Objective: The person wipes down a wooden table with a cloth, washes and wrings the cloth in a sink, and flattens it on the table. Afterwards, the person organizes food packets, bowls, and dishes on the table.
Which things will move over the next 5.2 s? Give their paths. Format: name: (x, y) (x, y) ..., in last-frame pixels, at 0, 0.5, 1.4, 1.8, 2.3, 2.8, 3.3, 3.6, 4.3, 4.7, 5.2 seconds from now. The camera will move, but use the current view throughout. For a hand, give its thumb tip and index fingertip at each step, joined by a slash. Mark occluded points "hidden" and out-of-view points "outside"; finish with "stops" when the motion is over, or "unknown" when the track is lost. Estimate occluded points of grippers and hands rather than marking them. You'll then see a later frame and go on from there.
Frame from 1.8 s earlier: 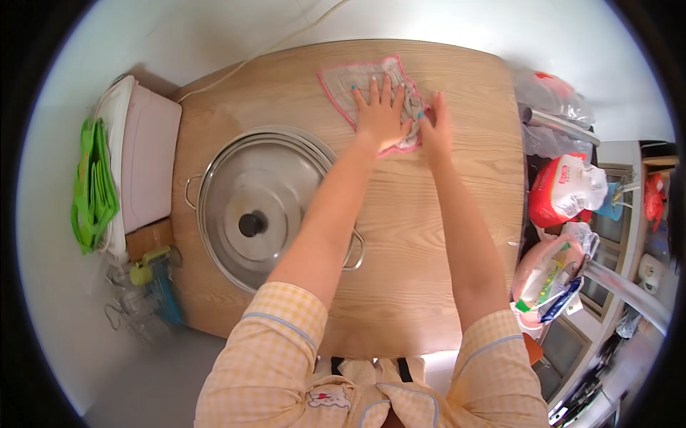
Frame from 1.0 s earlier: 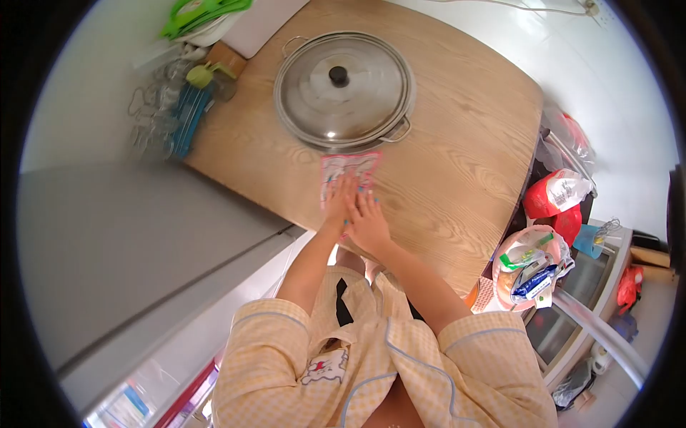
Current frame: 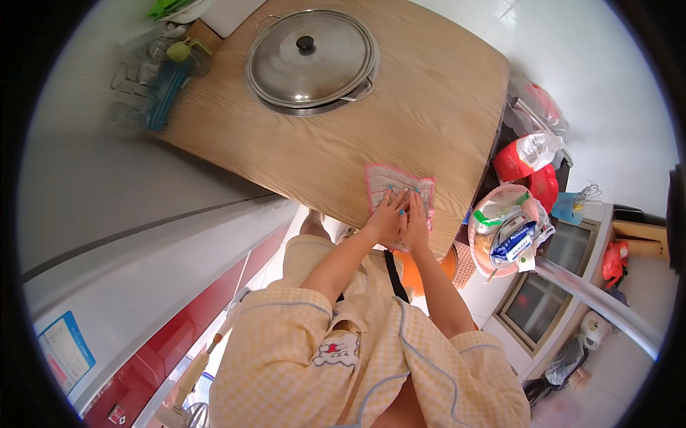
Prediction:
pink-edged cleaning cloth: (401, 198) (293, 146) (364, 161) (280, 161) (206, 126) (196, 112) (277, 144) (325, 162) (261, 141) (241, 101) (248, 34)
left hand: (405, 228)/(415, 204) (288, 144)/(275, 125) (391, 169)/(385, 145) (289, 148)/(268, 136) (208, 110)/(191, 109) (207, 95)/(190, 93) (300, 133)/(281, 121) (353, 155)/(337, 137) (269, 124)/(250, 114) (249, 86)/(237, 72) (263, 34)/(271, 21)
right hand: (401, 215)/(412, 194) (391, 158)/(406, 139) (404, 129)/(418, 115) stops

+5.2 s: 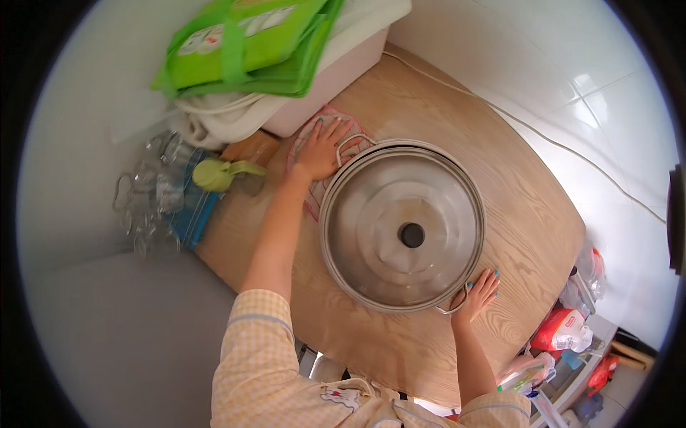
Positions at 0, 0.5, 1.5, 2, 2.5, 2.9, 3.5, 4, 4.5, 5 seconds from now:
pink-edged cleaning cloth: (322, 150) (385, 104) (324, 300) (453, 361) (462, 395) (450, 419) outside outside outside outside
left hand: (344, 156)/(357, 136) (400, 116)/(418, 102) (346, 296)/(333, 276) (466, 369)/(472, 351) (456, 413)/(470, 406) (446, 422)/(458, 414) outside outside outside outside
right hand: (470, 283)/(491, 271) (470, 287)/(489, 270) (469, 284)/(489, 273) (470, 389)/(485, 382) (450, 410)/(445, 405) outside/(442, 424) outside outside outside outside

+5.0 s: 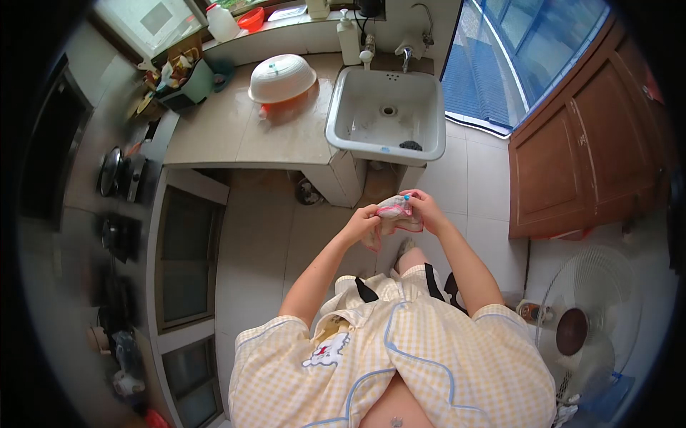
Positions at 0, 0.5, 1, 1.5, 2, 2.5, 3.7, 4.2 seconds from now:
pink-edged cleaning cloth: (392, 216) (411, 105) (393, 88) (407, 93) stops
left hand: (379, 219)/(386, 214) (402, 107)/(406, 106) (390, 84)/(392, 83) (403, 83)/(406, 83) (402, 86)/(401, 84) (406, 84)/(406, 86) (403, 89)/(404, 93) (404, 82)/(403, 88)
right hand: (407, 198)/(402, 194) (425, 102)/(423, 99) (408, 61)/(410, 48) (417, 65)/(417, 55) (412, 86)/(410, 84) (415, 91)/(410, 93) (411, 83)/(407, 93) (407, 93)/(408, 96)

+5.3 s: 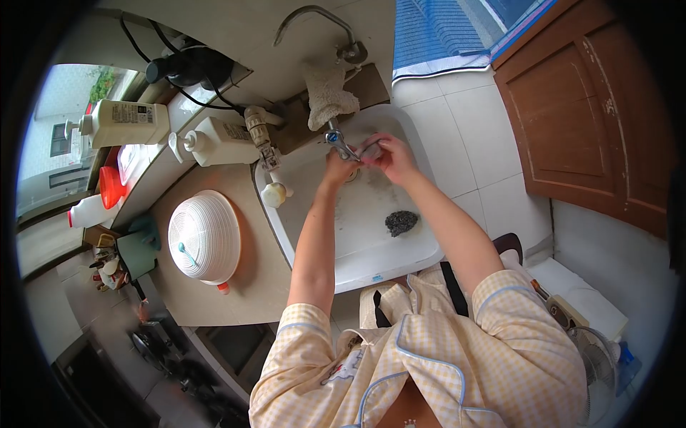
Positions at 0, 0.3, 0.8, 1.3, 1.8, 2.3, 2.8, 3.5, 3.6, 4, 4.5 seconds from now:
pink-edged cleaning cloth: (367, 153) (358, 167) (353, 167) (359, 161) (360, 160) (353, 200) (367, 251) (372, 221) (371, 222) (372, 220) (373, 227)
left hand: (362, 162)/(356, 146) (349, 163)/(344, 151) (350, 148)/(349, 145) (348, 145)/(352, 150) (344, 144)/(354, 145) (341, 192)/(348, 188) (354, 243)/(369, 229) (384, 234)/(376, 232) (382, 233)/(374, 230) (366, 225)/(363, 227) (375, 230)/(363, 229)
right hand: (378, 143)/(368, 141) (383, 154)/(376, 157) (349, 145)/(340, 161) (360, 149)/(358, 164) (377, 161)/(373, 143) (361, 207)/(350, 173) (361, 240)/(355, 237) (377, 221)/(375, 216) (377, 222)/(375, 216) (377, 225)/(377, 220) (382, 237)/(375, 227)

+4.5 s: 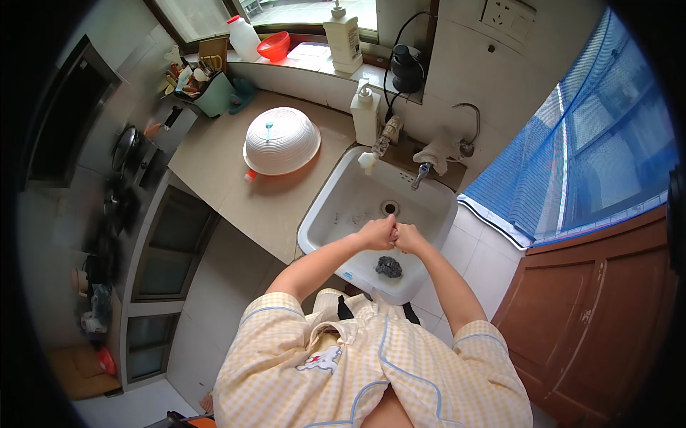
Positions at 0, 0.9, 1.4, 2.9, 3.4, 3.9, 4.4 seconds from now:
pink-edged cleaning cloth: (393, 232) (391, 237) (369, 229) outside outside outside outside
left hand: (394, 235)/(389, 226) (391, 236)/(390, 230) (352, 234)/(369, 212) outside outside outside outside
right hand: (392, 243)/(392, 237) (390, 242)/(391, 241) (362, 241)/(381, 235) outside outside outside outside

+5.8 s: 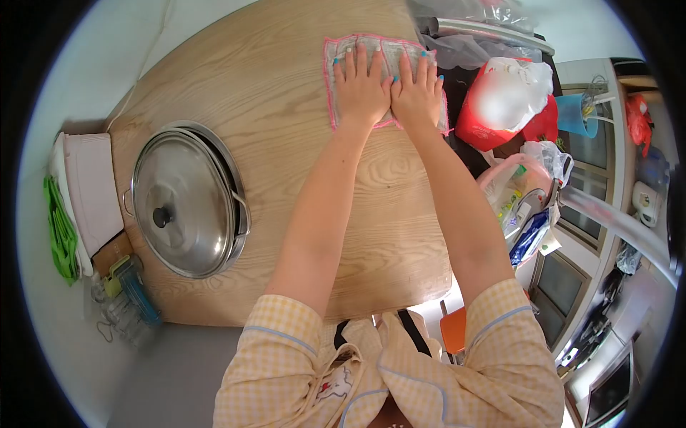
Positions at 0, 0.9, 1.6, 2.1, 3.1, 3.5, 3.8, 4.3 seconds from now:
pink-edged cleaning cloth: (385, 83) (408, 289) (379, 122) (351, 7) (353, 272) (357, 291) (327, 236) (257, 65)
left hand: (387, 78)/(378, 53) (408, 298)/(395, 285) (372, 108)/(348, 83) outside (351, 273)/(337, 259) (354, 290)/(339, 275) (323, 230)/(303, 210) (250, 54)/(232, 41)
right hand: (397, 82)/(404, 57) (413, 295)/(425, 277) (384, 114)/(399, 86) outside (358, 272)/(362, 251) (359, 289)/(361, 269) unknown

